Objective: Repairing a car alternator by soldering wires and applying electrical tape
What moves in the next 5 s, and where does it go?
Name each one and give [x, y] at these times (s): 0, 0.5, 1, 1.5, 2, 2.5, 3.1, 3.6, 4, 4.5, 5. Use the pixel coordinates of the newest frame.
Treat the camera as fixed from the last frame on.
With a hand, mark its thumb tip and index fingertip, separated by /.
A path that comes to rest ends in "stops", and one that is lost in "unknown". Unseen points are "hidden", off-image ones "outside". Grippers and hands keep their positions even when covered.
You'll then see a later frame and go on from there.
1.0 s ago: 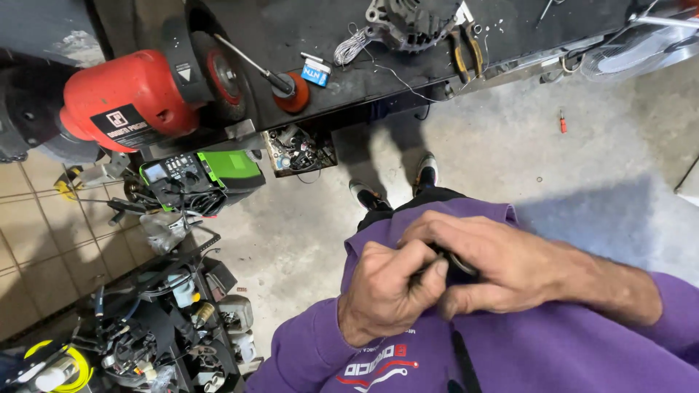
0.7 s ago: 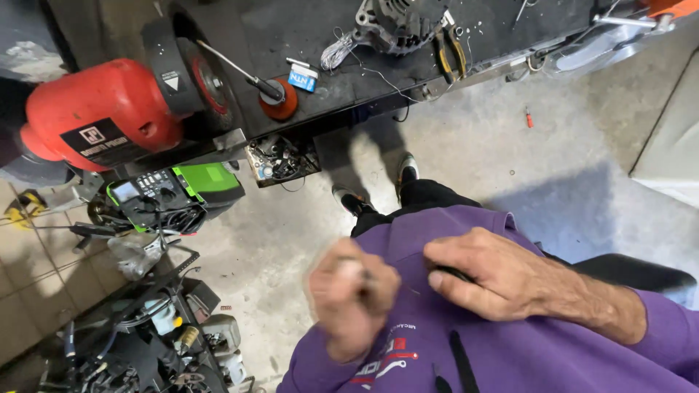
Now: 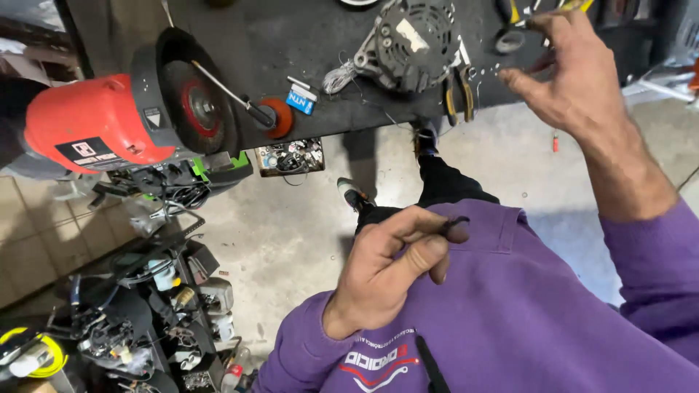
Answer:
thin wire with taped ring terminal: [454, 224] [588, 84] [627, 77] [592, 111] [567, 121] [542, 131] [560, 136] [558, 132] [551, 139] [543, 124] [534, 116]
left hand: [441, 241]/[455, 234] [596, 95]/[578, 115] [630, 82]/[608, 110] [590, 128]/[563, 105] [566, 140]/[553, 107] [545, 145]/[544, 121] [565, 154]/[592, 178] [554, 141]/[550, 157] [555, 151]/[540, 135] [551, 139]/[544, 129] [538, 135]/[547, 139]
right hand: [500, 80]/[526, 28] [610, 84]/[586, 87] [644, 84]/[628, 83] [601, 113]/[590, 96] [581, 135]/[566, 120] [556, 138]/[547, 121] [589, 131]/[564, 141] [572, 137]/[564, 135] [562, 134]/[559, 127] [560, 128]/[546, 125] [574, 105]/[537, 101]

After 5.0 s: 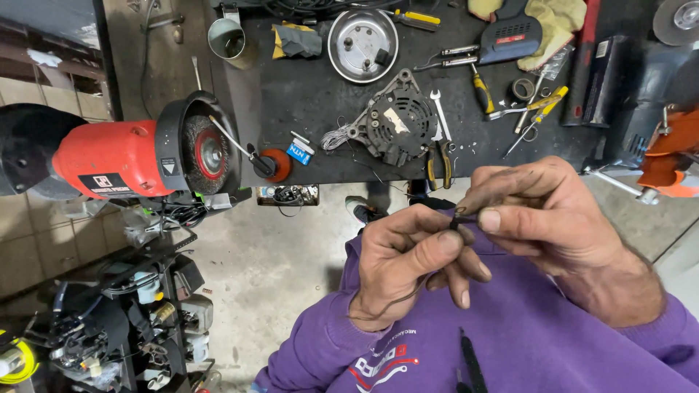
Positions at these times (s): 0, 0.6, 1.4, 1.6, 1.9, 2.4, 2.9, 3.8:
thin wire with taped ring terminal: [455, 223] [413, 239] [481, 262] [501, 278] [507, 239] [545, 198] [567, 218] [470, 192]
left hand: [453, 241]/[463, 243] [405, 255]/[425, 268] [482, 286]/[481, 279] [492, 302]/[496, 298] [442, 199]/[465, 225] [558, 214]/[545, 195] [575, 249]/[554, 232] [458, 196]/[465, 199]
right hand: [484, 220]/[463, 209] [489, 243]/[479, 239] [507, 278]/[483, 261] [532, 296]/[506, 277] [567, 247]/[537, 236] [555, 199]/[548, 182] [587, 224]/[567, 230] [536, 250]/[526, 249]

